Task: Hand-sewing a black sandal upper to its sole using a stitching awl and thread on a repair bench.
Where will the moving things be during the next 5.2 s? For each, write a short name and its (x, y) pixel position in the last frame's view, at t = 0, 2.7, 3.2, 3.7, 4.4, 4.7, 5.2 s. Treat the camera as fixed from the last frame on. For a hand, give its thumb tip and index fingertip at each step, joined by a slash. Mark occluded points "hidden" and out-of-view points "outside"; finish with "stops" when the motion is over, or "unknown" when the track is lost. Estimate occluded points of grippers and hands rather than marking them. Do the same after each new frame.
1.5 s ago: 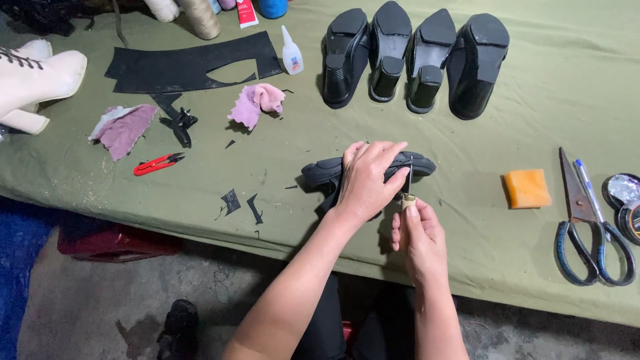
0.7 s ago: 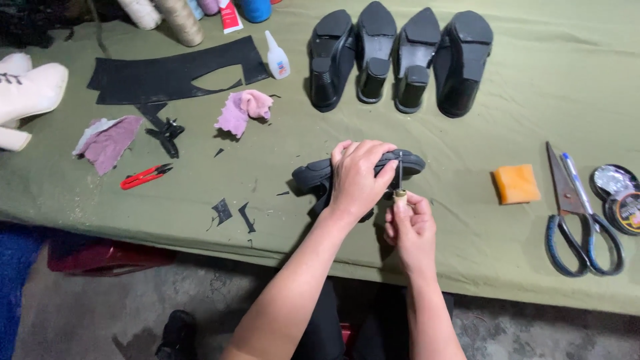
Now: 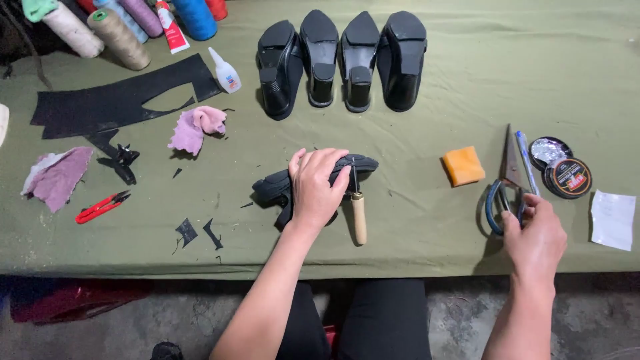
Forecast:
left hand: (346, 167)/(346, 156) (347, 171)/(346, 154) (349, 172)/(347, 154) (343, 173)/(340, 154) (345, 176)/(343, 167) stops

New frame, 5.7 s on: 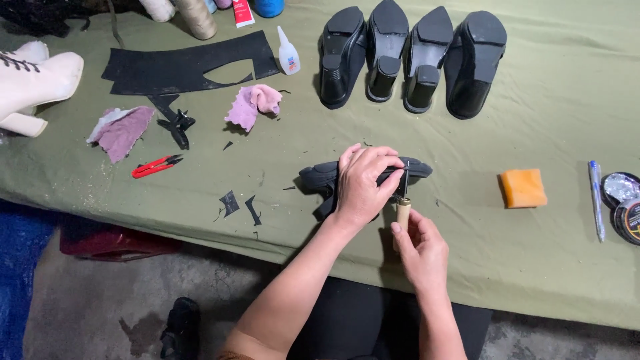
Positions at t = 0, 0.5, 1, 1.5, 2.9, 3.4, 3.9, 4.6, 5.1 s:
left hand: (401, 170)/(400, 166) (401, 166)/(400, 163) (388, 164)/(389, 161) (385, 160)/(393, 167) (400, 165)/(402, 150) stops
right hand: (393, 224)/(405, 211) (400, 218)/(409, 208) (397, 220)/(403, 207) (397, 222)/(405, 205) (402, 211)/(411, 205) (402, 210)/(391, 202) (403, 209)/(413, 205) (400, 208)/(396, 203) (402, 208)/(412, 203)

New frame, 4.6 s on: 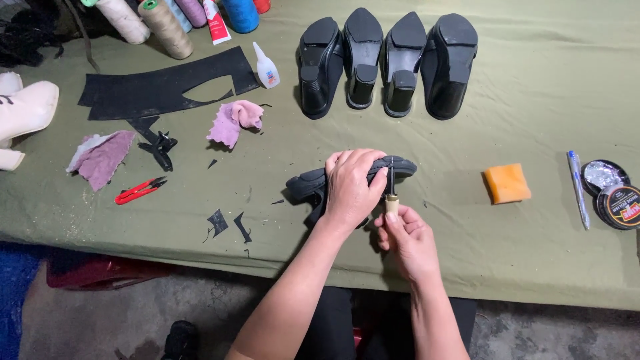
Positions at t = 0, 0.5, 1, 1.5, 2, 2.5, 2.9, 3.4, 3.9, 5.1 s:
black sewing thread: hidden hidden hidden hidden hidden hidden hidden hidden (382, 202) (355, 205)
left hand: (385, 170)/(383, 157) (385, 171)/(384, 157) (385, 171)/(384, 158) (385, 171)/(384, 158) (385, 173)/(384, 158) (377, 182)/(372, 160) (384, 178)/(378, 176) (375, 200)/(369, 204) (373, 217)/(372, 221) (374, 138)/(380, 142)
right hand: (388, 213)/(384, 208) (390, 214)/(400, 208) (389, 212)/(387, 209) (389, 211)/(386, 209) (390, 213)/(397, 209) stops

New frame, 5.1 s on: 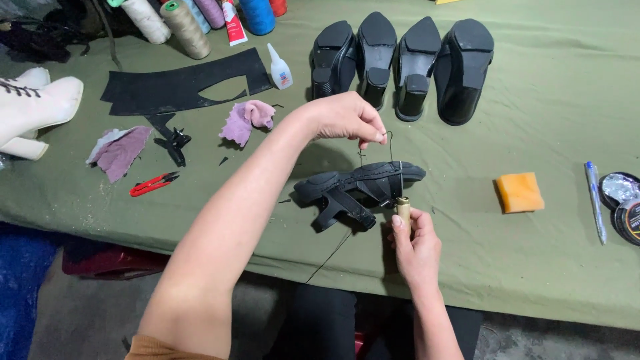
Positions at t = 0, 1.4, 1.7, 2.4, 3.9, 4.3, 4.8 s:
black sewing thread: (358, 205) hidden hidden (204, 149) (257, 163) (247, 172) (247, 172)

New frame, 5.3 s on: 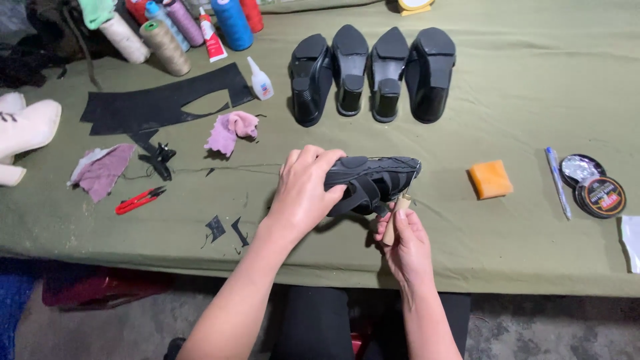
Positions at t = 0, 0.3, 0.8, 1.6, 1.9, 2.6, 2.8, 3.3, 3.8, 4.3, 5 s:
black sandal: (355, 182) (374, 179) (361, 181) (346, 190) stops
wooden-handled stitching awl: (402, 204) (411, 204) (404, 203) (383, 203) stops
black sewing thread: (225, 168) (225, 168) (225, 168) (228, 175) (234, 174) (246, 172) (250, 171) (251, 173) (251, 171) (252, 172) (259, 172)
left hand: (339, 189)/(341, 158) (364, 182)/(372, 151) (339, 190)/(338, 158) (348, 169)/(356, 159) (350, 165)/(349, 166) (365, 162)/(360, 178) (366, 155)/(366, 164) (395, 155)/(397, 158) (380, 148)/(387, 153) (364, 151)/(368, 160) (371, 167)/(367, 176)
right hand: (400, 212)/(391, 207) (410, 211)/(400, 207) (400, 211)/(393, 207) (379, 213)/(378, 209) (379, 211)/(379, 206) (380, 211)/(381, 208) (380, 212)/(382, 209) (380, 212)/(382, 208) (380, 211)/(383, 208) (382, 212)/(383, 208) (380, 211)/(378, 206)

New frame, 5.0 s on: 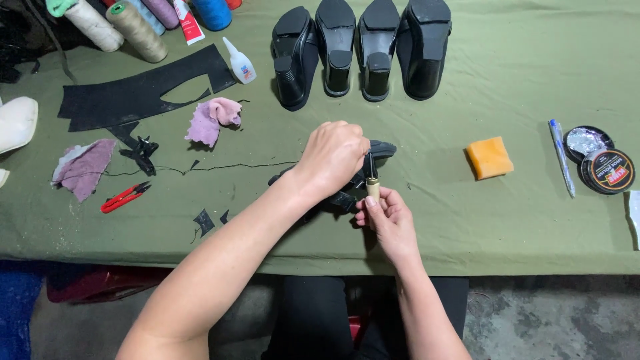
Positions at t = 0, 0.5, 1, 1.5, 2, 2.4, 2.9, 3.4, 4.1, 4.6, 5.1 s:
black sewing thread: (230, 166) (227, 166) (225, 166) (231, 166) (218, 175) (207, 172) (203, 185) stops
left hand: (357, 152)/(353, 161) (351, 156)/(350, 162) (361, 158)/(361, 159) (235, 168)/(245, 165) (124, 195)/(124, 193) (38, 205)/(38, 201) (151, 149)/(145, 127) (360, 151)/(362, 140) (357, 151)/(357, 147) (344, 152)/(349, 140) (337, 148)/(340, 151)
right hand: (369, 198)/(367, 192) (374, 198)/(371, 192) (382, 197)/(375, 193) (381, 195)/(374, 192) (378, 196)/(370, 196) (379, 196)/(371, 197) (379, 196)/(373, 195) (378, 196)/(373, 193) (371, 196)/(381, 189) stops

